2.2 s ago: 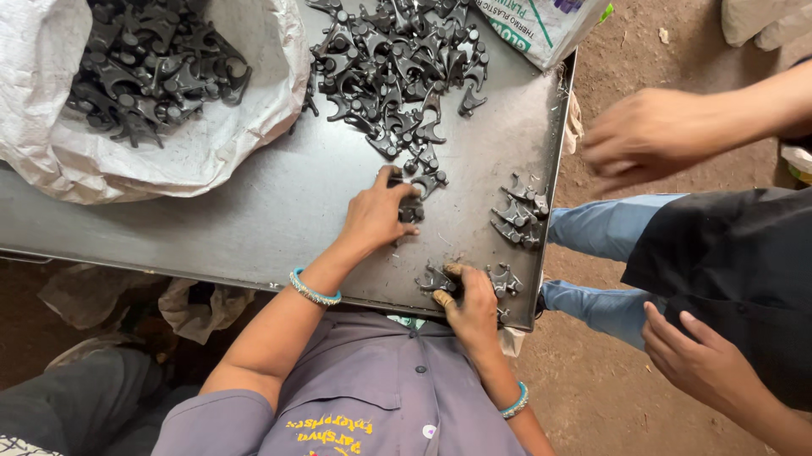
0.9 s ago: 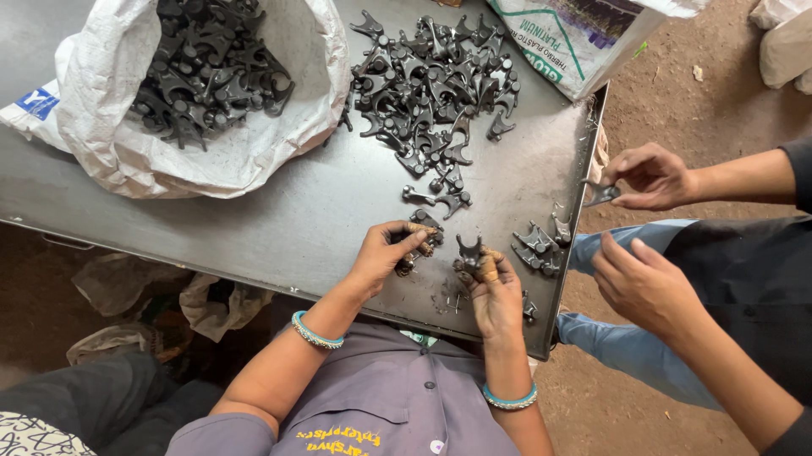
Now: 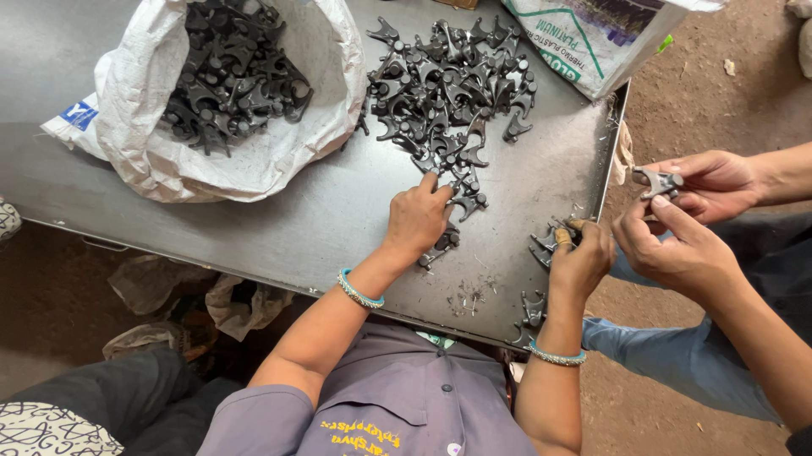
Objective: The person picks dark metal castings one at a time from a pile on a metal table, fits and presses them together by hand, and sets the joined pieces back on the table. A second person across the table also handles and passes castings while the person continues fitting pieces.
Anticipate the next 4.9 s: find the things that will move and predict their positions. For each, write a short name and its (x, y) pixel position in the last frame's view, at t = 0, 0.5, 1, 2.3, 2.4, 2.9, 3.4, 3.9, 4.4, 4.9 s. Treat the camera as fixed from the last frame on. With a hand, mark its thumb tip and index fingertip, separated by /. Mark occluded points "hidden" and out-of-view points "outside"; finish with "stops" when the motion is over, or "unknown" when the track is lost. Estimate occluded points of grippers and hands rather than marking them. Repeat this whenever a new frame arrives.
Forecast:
handful of dark metal castings: hidden hidden hidden (432, 255) (431, 254) (419, 238) (426, 259) (416, 231) (238, 91) hidden
dark forked metal casting: (469, 203) (469, 203) (476, 200) (470, 248) (462, 240) (478, 230) (444, 238) hidden hidden hidden
dark forked metal casting: hidden hidden hidden hidden hidden hidden hidden (454, 207) (506, 227) (537, 235)
left hand: (453, 208)/(446, 200) (454, 210)/(447, 185) (429, 271)/(415, 181) (449, 222)/(450, 231) (446, 221)/(447, 227) (417, 200)/(428, 206) (431, 211)/(443, 223) (404, 190)/(423, 202) (254, 59)/(242, 56) (391, 103)/(414, 53)
right hand: (563, 231)/(580, 222) (477, 224)/(495, 193) (465, 208)/(489, 177) (487, 231)/(481, 231) (487, 233)/(477, 233) (489, 240)/(498, 233) (434, 245)/(449, 233) (462, 215)/(474, 209) (503, 234)/(525, 230) (526, 235)/(545, 222)

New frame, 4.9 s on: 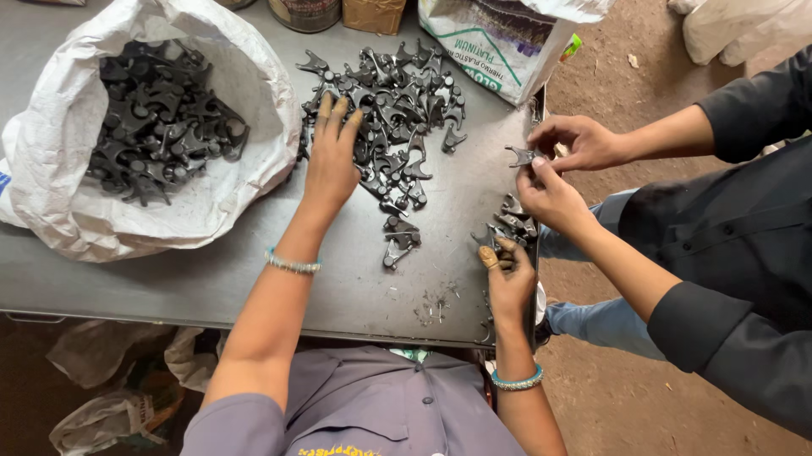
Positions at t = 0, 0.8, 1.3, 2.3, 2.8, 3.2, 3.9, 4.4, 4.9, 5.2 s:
dark forked metal casting: hidden hidden (386, 259) (422, 290) stops
left hand: (346, 145)/(360, 101) (318, 133)/(294, 109) (378, 238)/(345, 201) (399, 255)/(399, 241) (398, 244)/(397, 233) (401, 245)/(405, 232) (426, 223)/(425, 219) (408, 238)/(403, 229) (373, 287)/(340, 218) (390, 269)/(358, 212)
right hand: (482, 243)/(496, 230) (472, 255)/(487, 253) (405, 264)/(393, 249) (422, 317)/(431, 303) (418, 316)/(423, 307) (419, 317)/(422, 308) (455, 281)/(461, 258) (512, 287)/(515, 261) (417, 301)/(436, 274) (425, 292)/(445, 274)

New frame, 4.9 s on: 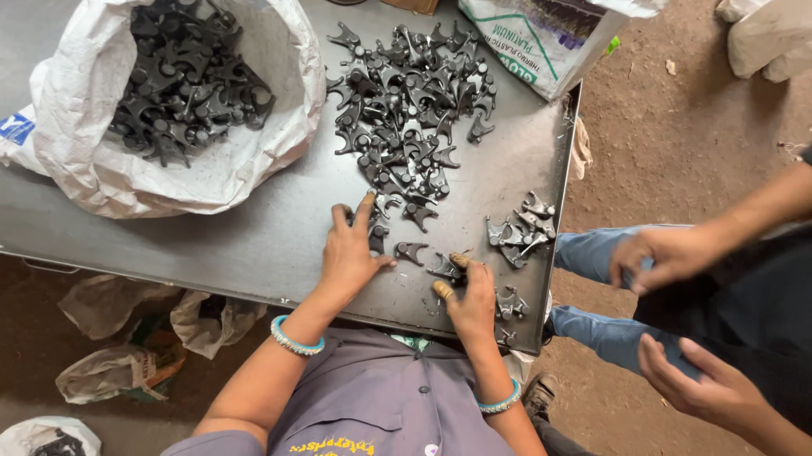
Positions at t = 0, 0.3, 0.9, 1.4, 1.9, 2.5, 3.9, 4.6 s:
dark forked metal casting: (447, 269) (449, 269) (441, 277) (430, 275) hidden hidden hidden hidden
handful of dark metal castings: hidden hidden hidden (406, 270) (373, 250) (407, 273) (362, 231) (407, 275)
dark forked metal casting: hidden hidden hidden hidden (444, 244) (448, 263) hidden hidden
dark forked metal casting: hidden hidden hidden hidden hidden hidden (409, 227) (464, 268)
left hand: (394, 264)/(369, 192) (412, 249)/(386, 188) (436, 266)/(435, 258) (407, 243)/(422, 252) (399, 235)/(399, 225) (437, 260)/(431, 261) (391, 222)/(370, 191) (439, 271)/(428, 262)
right hand: (435, 282)/(458, 258) (444, 275)/(466, 259) (460, 262)/(446, 258) (443, 271)/(436, 262) (419, 246)/(435, 221) (462, 267)/(465, 239) (423, 227)/(416, 203) (474, 267)/(473, 242)

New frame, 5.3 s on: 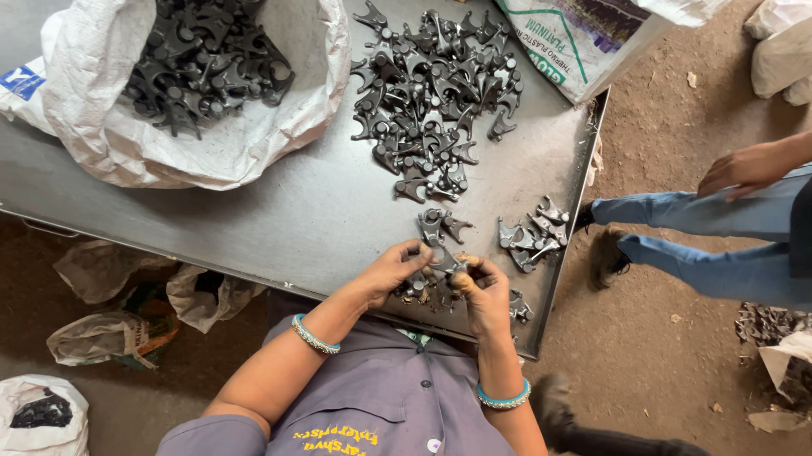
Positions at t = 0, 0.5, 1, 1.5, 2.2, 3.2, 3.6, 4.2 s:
handful of dark metal castings: (415, 282) (273, 116) (255, 122) stops
dark forked metal casting: (454, 227) (448, 224) (450, 261) (446, 255) (431, 256) (432, 264) (434, 267) (514, 296)
left hand: (436, 249)/(439, 258) (233, 107)/(263, 92) (423, 237)/(429, 224) (433, 242)/(431, 245) (424, 239)/(421, 243) (426, 269)/(417, 236) (430, 275)/(425, 239) (399, 235)/(402, 202)
right hand: (453, 268)/(455, 250) (441, 233)/(453, 205) (458, 277)/(478, 245) (454, 262)/(453, 243) (432, 276)/(440, 253) (435, 287)/(446, 269) (438, 293)/(446, 274) (511, 291)/(522, 283)

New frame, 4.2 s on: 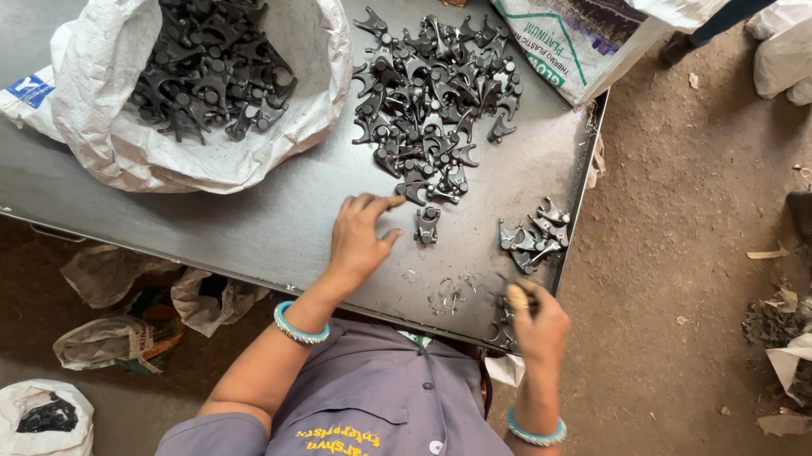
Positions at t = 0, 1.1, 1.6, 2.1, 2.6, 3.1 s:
dark forked metal casting: (428, 224) (437, 247) (435, 245) (441, 239) stops
dark forked metal casting: hidden (471, 268) (457, 249) (459, 268) (458, 265) (405, 257)
left hand: (399, 233)/(401, 200) (418, 265)/(433, 230) (421, 241)/(426, 243) (430, 251)/(431, 237) (451, 256)/(450, 267) (399, 213)/(421, 238)
right hand: (513, 289)/(524, 281) (481, 264)/(478, 254) (435, 252)/(463, 231) (462, 281)/(480, 253) (474, 266)/(470, 251) (438, 259)/(446, 232)

